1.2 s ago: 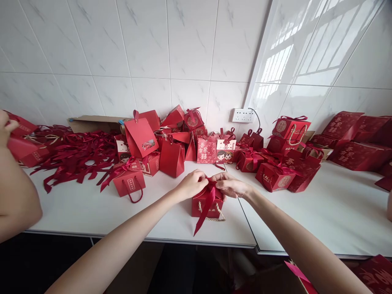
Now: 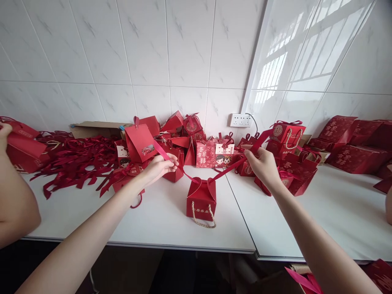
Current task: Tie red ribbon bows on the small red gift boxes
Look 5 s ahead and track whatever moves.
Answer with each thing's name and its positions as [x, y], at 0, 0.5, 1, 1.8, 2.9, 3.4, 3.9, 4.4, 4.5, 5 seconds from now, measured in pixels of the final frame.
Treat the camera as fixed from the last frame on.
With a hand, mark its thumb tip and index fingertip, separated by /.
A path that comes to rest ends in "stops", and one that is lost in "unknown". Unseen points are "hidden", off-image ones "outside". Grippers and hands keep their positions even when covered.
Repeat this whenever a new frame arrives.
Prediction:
red satin ribbon: [205, 180] [207, 175] [205, 144] [211, 134] [211, 142] [208, 143] [206, 145] [206, 142] [204, 140] [207, 140]
left hand: [175, 164]/[176, 161] [192, 145]/[190, 146] [204, 133]/[201, 142] [209, 132]/[206, 138] [213, 137]/[212, 154] [204, 129]/[209, 138] [208, 134]/[211, 146] [208, 140]/[209, 150] [207, 138]/[208, 150] [206, 134]/[210, 144]
right hand: [245, 151]/[241, 149] [223, 143]/[224, 148] [209, 139]/[210, 148] [213, 141]/[216, 145] [216, 136]/[217, 141] [214, 148]/[213, 149] [207, 155]/[214, 151] [207, 150]/[206, 149] [207, 150]/[203, 147] [213, 139]/[215, 135]

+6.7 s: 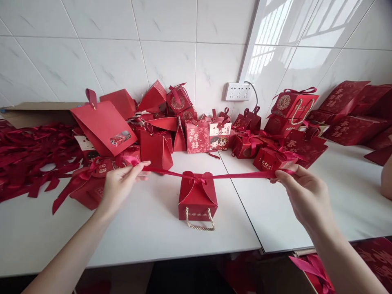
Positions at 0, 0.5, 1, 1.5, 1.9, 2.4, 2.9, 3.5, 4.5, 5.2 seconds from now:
red satin ribbon: [198, 177] [197, 184] [195, 188] [196, 191] [196, 193] [197, 193] [198, 191] [196, 188] [194, 183] [189, 186]
left hand: [144, 163]/[148, 166] [146, 189]/[143, 189] [185, 192]/[168, 191] [178, 201]/[164, 204] [177, 204]/[163, 204] [178, 206]/[165, 206] [185, 198]/[180, 196] [189, 189]/[175, 198] [197, 178]/[204, 180] [187, 187]/[186, 190]
right hand: [275, 172]/[277, 179] [262, 191]/[267, 188] [201, 188]/[215, 187] [211, 185]/[218, 196] [216, 191]/[222, 202] [220, 193]/[224, 202] [209, 187]/[208, 195] [202, 184]/[195, 190] [194, 186]/[197, 178] [194, 186]/[195, 175]

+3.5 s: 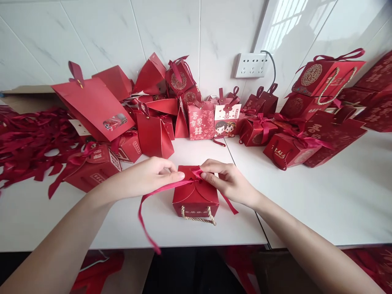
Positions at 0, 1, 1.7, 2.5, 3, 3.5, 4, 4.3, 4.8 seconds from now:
red satin ribbon: [194, 178] [191, 172] [187, 176] [191, 177] [189, 181] [192, 185] [190, 183] [190, 186] [192, 187]
left hand: [185, 178]/[171, 187] [194, 167]/[204, 169] [184, 177]/[183, 180] [192, 169]/[193, 178] [187, 168]/[190, 179] [178, 181]/[175, 191] [179, 190]/[172, 201] [176, 188]/[170, 198] [175, 187]/[167, 197]
right hand: [201, 174]/[193, 180] [192, 176]/[196, 167] [191, 176]/[193, 163] [197, 174]/[197, 175] [197, 180]/[196, 181] [226, 184]/[212, 188] [196, 188]/[215, 199] [198, 188]/[211, 195] [210, 189]/[222, 192]

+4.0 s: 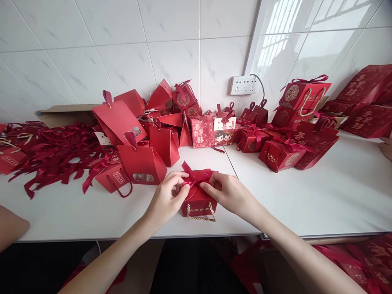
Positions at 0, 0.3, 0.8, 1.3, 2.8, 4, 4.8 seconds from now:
red satin ribbon: [195, 180] [195, 181] [197, 183] [203, 182] [205, 185] [203, 184] [194, 183]
left hand: [187, 185]/[181, 193] [184, 183]/[180, 192] [183, 184]/[177, 192] [196, 179]/[196, 182] [198, 183]/[200, 187] [196, 184]/[197, 189] [184, 180]/[175, 190]
right hand: [201, 183]/[215, 192] [202, 181]/[212, 189] [211, 183]/[222, 187] [191, 173]/[194, 176] [186, 169]/[189, 174] [188, 170]/[178, 167] [203, 176]/[225, 187]

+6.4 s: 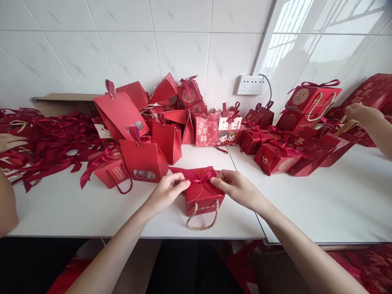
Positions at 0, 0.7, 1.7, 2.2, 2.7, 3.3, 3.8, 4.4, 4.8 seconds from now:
small red gift box with gold rope handles: [203, 194] [202, 198] [204, 217] [203, 217] [202, 218] [195, 210] [183, 212] [186, 212] [189, 214]
red satin ribbon: [202, 180] [199, 184] [206, 193] [206, 197] [202, 200] [195, 193] [184, 202] [186, 203] [191, 203]
left hand: [190, 181]/[179, 190] [188, 184]/[176, 193] [199, 195]/[201, 197] [201, 199]/[199, 204] [192, 197]/[197, 195] [170, 213]/[181, 203] [174, 213]/[179, 203] [177, 214]/[178, 210] [168, 225]/[159, 224]
right hand: [209, 177]/[221, 187] [208, 179]/[218, 190] [211, 168]/[212, 175] [202, 182]/[203, 180] [210, 175]/[209, 174] [215, 203]/[216, 208] [218, 203]/[222, 211] [204, 231]/[217, 250] [212, 253]/[227, 273]

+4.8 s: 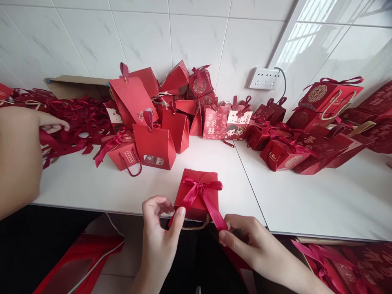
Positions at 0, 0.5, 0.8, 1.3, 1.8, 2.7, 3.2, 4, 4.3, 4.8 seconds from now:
small red gift box with gold rope handles: [197, 197] [200, 197] [203, 196] [201, 194] [200, 193] [199, 193] [196, 185] [194, 182] [194, 183] [182, 184]
red satin ribbon: [199, 187] [201, 187] [203, 186] [201, 189] [199, 186] [197, 186] [192, 180] [192, 178] [194, 180] [182, 183]
left hand: [178, 204]/[169, 203] [189, 215]/[180, 203] [195, 226]/[180, 209] [199, 201]/[195, 198] [192, 192]/[189, 204] [160, 194]/[153, 210] [184, 191]/[182, 197] [157, 195]/[152, 213] [187, 164]/[174, 181] [170, 174]/[159, 190]
right hand: [218, 231]/[229, 249] [205, 242]/[199, 241] [198, 236]/[195, 246] [209, 199]/[202, 185] [202, 208]/[203, 180] [203, 206]/[202, 179] [199, 201]/[202, 172] [210, 193]/[210, 168] [210, 163]/[219, 185] [199, 176]/[204, 191]

